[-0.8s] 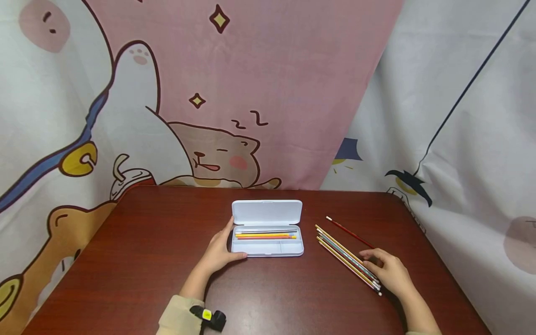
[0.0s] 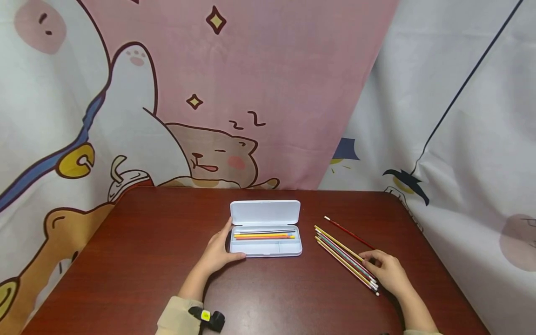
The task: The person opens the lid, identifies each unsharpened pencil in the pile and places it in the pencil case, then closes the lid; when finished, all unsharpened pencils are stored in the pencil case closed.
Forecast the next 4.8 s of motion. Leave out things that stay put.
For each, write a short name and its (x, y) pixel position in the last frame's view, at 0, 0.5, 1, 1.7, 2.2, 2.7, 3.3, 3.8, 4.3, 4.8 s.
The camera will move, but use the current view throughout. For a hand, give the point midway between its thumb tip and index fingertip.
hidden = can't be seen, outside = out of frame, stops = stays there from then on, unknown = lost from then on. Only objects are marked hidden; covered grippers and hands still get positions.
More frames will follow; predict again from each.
yellow unsharpened pencil: (343, 248) (341, 244) (327, 241) (298, 242) (280, 238) (267, 236) stops
right hand: (367, 260) (368, 257) (358, 254) (329, 251) (311, 243) (299, 237) (290, 236) (289, 237) (291, 236) (305, 237)

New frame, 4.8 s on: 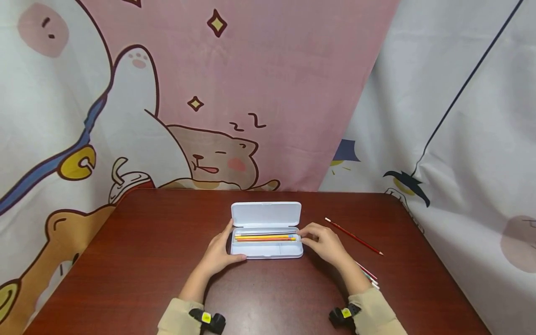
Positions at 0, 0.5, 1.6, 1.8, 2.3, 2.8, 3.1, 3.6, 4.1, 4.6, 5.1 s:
pink-red unsharpened pencil: (346, 255) (346, 255) (346, 255) (346, 255) (346, 255) (347, 253) (348, 250) (340, 245) (319, 241) (293, 237) (275, 233)
right hand: (306, 238) (331, 247) (374, 264) (376, 267) (377, 271) (380, 269) (381, 267) (374, 262) (353, 255) (329, 245) (311, 236)

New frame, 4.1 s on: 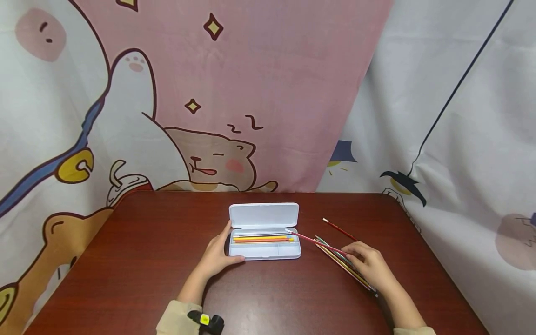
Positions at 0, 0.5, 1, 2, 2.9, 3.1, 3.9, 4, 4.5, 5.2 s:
pink-red unsharpened pencil: (317, 242) (291, 237) (273, 233) (264, 240) stops
right hand: (351, 255) (327, 245) (308, 236) (295, 239) (304, 238) (312, 241) (345, 258) (349, 260) (355, 273) (359, 272)

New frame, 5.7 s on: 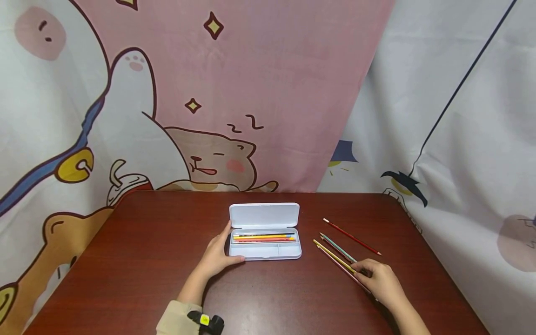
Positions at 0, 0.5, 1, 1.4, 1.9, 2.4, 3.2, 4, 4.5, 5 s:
yellow unsharpened pencil: (340, 260) (338, 257) (330, 250) (316, 242) (292, 237) (271, 234) (262, 236) stops
right hand: (360, 273) (360, 270) (354, 261) (339, 252) (317, 243) (297, 237) (279, 235) (282, 238) (283, 232) (284, 216)

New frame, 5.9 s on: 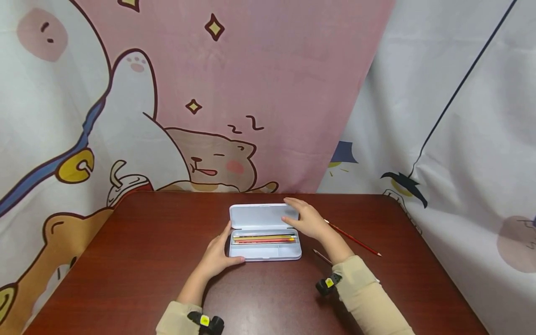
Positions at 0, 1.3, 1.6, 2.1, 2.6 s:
white hinged pencil case: (265, 233) (265, 242) stops
left hand: (243, 240) (244, 239) (248, 248) (255, 260) (256, 266)
right hand: (288, 210) (293, 240) (294, 248) (294, 257) (294, 261)

